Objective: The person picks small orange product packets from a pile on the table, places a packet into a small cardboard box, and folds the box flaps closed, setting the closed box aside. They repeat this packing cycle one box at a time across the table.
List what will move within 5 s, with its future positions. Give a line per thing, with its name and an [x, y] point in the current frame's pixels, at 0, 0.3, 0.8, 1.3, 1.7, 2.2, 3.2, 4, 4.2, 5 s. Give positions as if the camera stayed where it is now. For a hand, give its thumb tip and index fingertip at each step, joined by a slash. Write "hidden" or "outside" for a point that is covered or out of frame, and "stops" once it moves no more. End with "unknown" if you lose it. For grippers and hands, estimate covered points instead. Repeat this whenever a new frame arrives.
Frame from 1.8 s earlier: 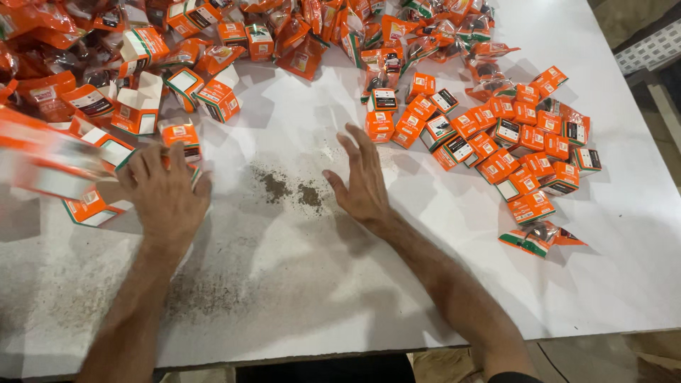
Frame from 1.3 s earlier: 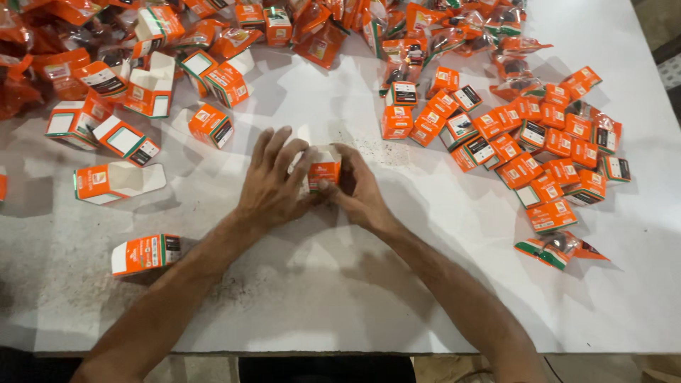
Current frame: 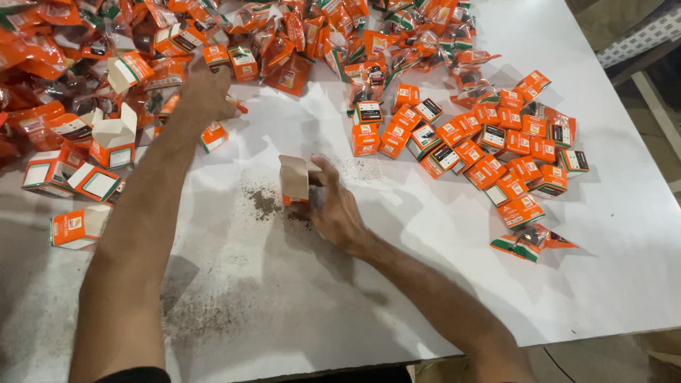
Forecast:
small orange cardboard box: [296, 185] [294, 187] [293, 194] [299, 194] [289, 192] [288, 195] [285, 195] [294, 198] [297, 198] [309, 187]
orange and clear product packet: [226, 104] [255, 119] [290, 188] [291, 189] [285, 190] [287, 192] [281, 191] hidden hidden hidden
left hand: [234, 111]/[221, 82] [265, 137]/[255, 114] [298, 207]/[287, 175] [298, 186]/[292, 182] [288, 190]/[274, 170] [293, 204]/[282, 175] [284, 188]/[288, 180] [289, 200]/[299, 174] [290, 206]/[295, 182] [284, 225]/[294, 200]
right hand: [292, 204]/[311, 162] [292, 211]/[300, 181] [302, 211]/[300, 172] [310, 207]/[301, 166] [298, 213]/[293, 178] [304, 217]/[300, 172] [308, 214]/[295, 182] [302, 213]/[306, 185] [304, 216]/[309, 186] [320, 202]/[308, 164]

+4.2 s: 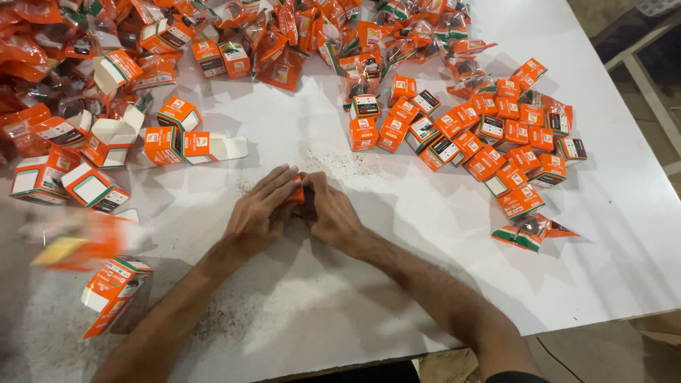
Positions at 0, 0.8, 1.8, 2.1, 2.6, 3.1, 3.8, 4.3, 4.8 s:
small orange cardboard box: [297, 196] [308, 184] [334, 137] stops
small orange cardboard box: hidden [191, 232] [307, 165] [296, 180] [287, 189] [283, 198] [280, 195] [280, 197] [287, 196]
orange and clear product packet: [280, 68] [280, 68] [283, 63] [278, 61] [224, 175] [276, 199] [277, 193] [277, 194] hidden
left hand: [290, 204]/[295, 180] [285, 223]/[294, 198] [298, 83]/[292, 56] [300, 81]/[287, 52] [242, 186]/[222, 169] [289, 215]/[281, 188] [280, 184]/[281, 178] [276, 185]/[278, 172] [287, 206]/[283, 196]
right hand: [304, 213]/[308, 182] [320, 199]/[307, 161] [304, 185]/[320, 149] [293, 199]/[303, 162] [287, 210]/[289, 178] [294, 217]/[286, 180] [296, 212]/[287, 184] [295, 212]/[289, 188] [297, 210]/[305, 182]

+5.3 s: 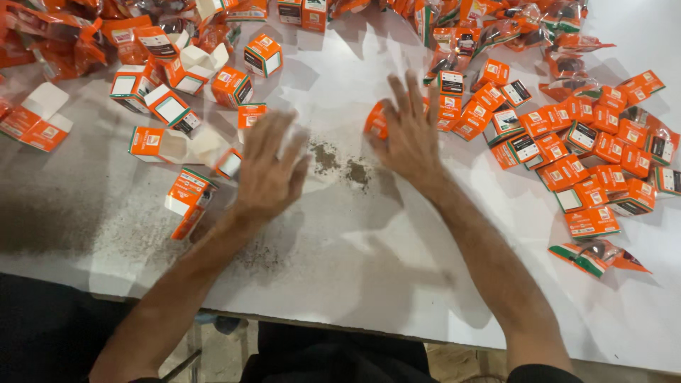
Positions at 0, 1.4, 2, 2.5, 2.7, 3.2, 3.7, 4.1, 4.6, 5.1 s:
small orange cardboard box: [413, 110] [431, 95] stops
small orange cardboard box: [378, 120] [486, 152] stops
small orange cardboard box: [252, 122] [351, 138] [356, 147] [350, 142] [347, 143] [342, 143] [348, 149] [350, 146] [348, 144] [403, 90]
small orange cardboard box: [232, 87] [232, 87] [232, 87] [232, 87] [232, 87] [232, 87] [232, 87] [232, 87] [232, 87] [330, 130]
orange and clear product packet: hidden [331, 65] [350, 144] [345, 136] [343, 139] [340, 142] hidden hidden hidden hidden
left hand: [307, 160]/[302, 132] [335, 80]/[334, 42] [350, 158]/[355, 130] [344, 138]/[331, 114] [347, 138]/[337, 131] [329, 134]/[342, 133] [344, 161]/[350, 139] [344, 151]/[345, 144] [334, 159]/[337, 138] [310, 159]/[330, 125]
right hand: [367, 132]/[385, 102] [346, 160]/[355, 129] [356, 159]/[359, 134] [352, 160]/[355, 131] [348, 166]/[358, 131] [364, 169]/[349, 134] [349, 165]/[370, 135] [353, 162]/[368, 134] [365, 167]/[350, 133] [345, 148]/[355, 114]

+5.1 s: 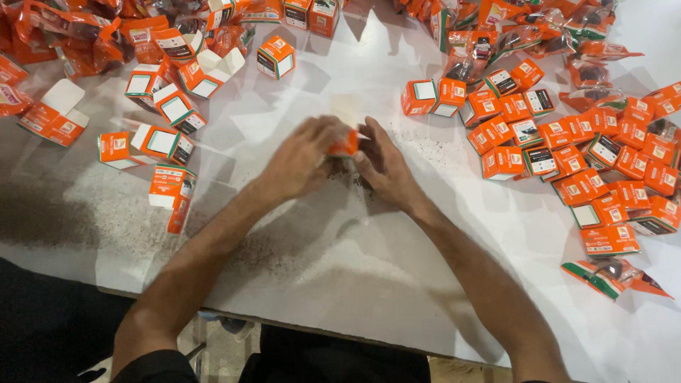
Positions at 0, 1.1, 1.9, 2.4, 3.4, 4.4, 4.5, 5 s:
small orange cardboard box: [342, 135] [352, 145] [355, 148] [348, 150] [355, 156] [438, 124] stops
small orange cardboard box: hidden hidden [274, 118] [274, 118] [274, 118] [354, 134] [350, 134] [348, 144]
orange and clear product packet: hidden [283, 78] [350, 142] [347, 149] hidden hidden hidden hidden
orange and clear product packet: hidden [263, 12] [263, 12] [263, 12] [263, 12] [263, 12] [263, 12] [256, 36]
left hand: [320, 164]/[341, 131] [296, 97]/[286, 83] [343, 140]/[344, 129] [338, 147]/[350, 141] [345, 180]/[346, 159] [264, 49]/[272, 36] [255, 15]/outside [270, 52]/[270, 24]
right hand: [356, 155]/[368, 120] [347, 168]/[357, 139] [352, 172]/[358, 140] [359, 175]/[353, 141] [352, 176]/[367, 143] [347, 153]/[364, 120] [347, 156]/[361, 122] [345, 163]/[359, 129]

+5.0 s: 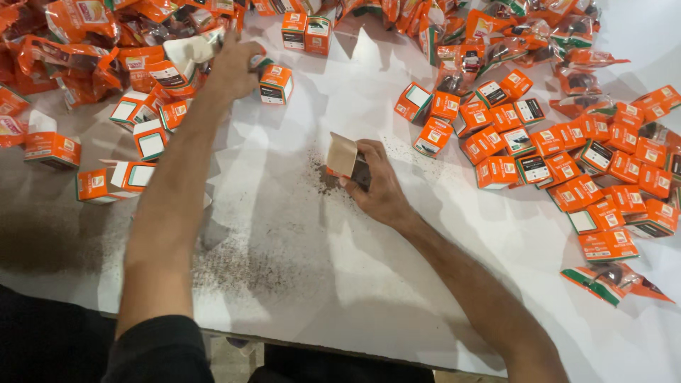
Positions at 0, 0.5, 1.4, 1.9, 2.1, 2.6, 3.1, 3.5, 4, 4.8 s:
small orange cardboard box: [345, 160] [348, 171] [343, 165] [337, 166] [338, 164] [342, 171] [347, 170] [379, 121] [487, 129] hidden
small orange cardboard box: hidden hidden [224, 179] [224, 179] [224, 179] [224, 179] [224, 179] [224, 179] [224, 179] [290, 176]
orange and clear product packet: [251, 59] [336, 166] [335, 162] [335, 168] [335, 167] hidden hidden hidden hidden hidden
left hand: [265, 72]/[265, 45] [329, 181]/[337, 167] [334, 162]/[314, 140] [333, 160]/[337, 150] [320, 155]/[334, 155] [341, 193]/[345, 164] [341, 193]/[332, 182] [319, 178]/[315, 156] [315, 182]/[312, 157] [297, 188]/[296, 162]
right hand: [343, 178]/[356, 145] [344, 191]/[344, 163] [341, 190]/[344, 154] [349, 191]/[344, 158] [351, 188]/[344, 159] [357, 196]/[362, 158] [347, 188]/[357, 157] [366, 135]/[384, 101] [472, 139]/[508, 110] [323, 205]/[328, 165]

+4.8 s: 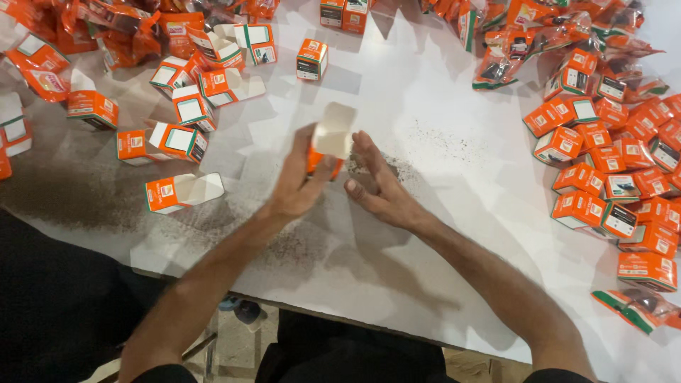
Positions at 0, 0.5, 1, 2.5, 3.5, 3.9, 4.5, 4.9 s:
small orange cardboard box: [330, 146] [374, 142] [371, 146] [368, 149] [376, 154] [434, 112] [452, 99] [452, 99]
small orange cardboard box: [226, 86] [226, 86] [226, 86] [226, 86] [226, 86] [226, 86] [387, 130] [364, 137]
orange and clear product packet: hidden [176, 33] outside [364, 149] hidden hidden hidden hidden
left hand: [333, 159]/[330, 135] [186, 37]/[167, 16] outside [354, 148]/[366, 142] [368, 171]/[374, 159] [261, 114]/[263, 69] [269, 45]/[286, 16] [258, 33]/[257, 7]
right hand: [351, 180]/[359, 142] [366, 163]/[381, 131] [368, 168]/[377, 136] [377, 174]/[375, 144] [381, 174]/[378, 159] [403, 149]/[428, 115] [369, 157]/[386, 124] [358, 164]/[371, 130]

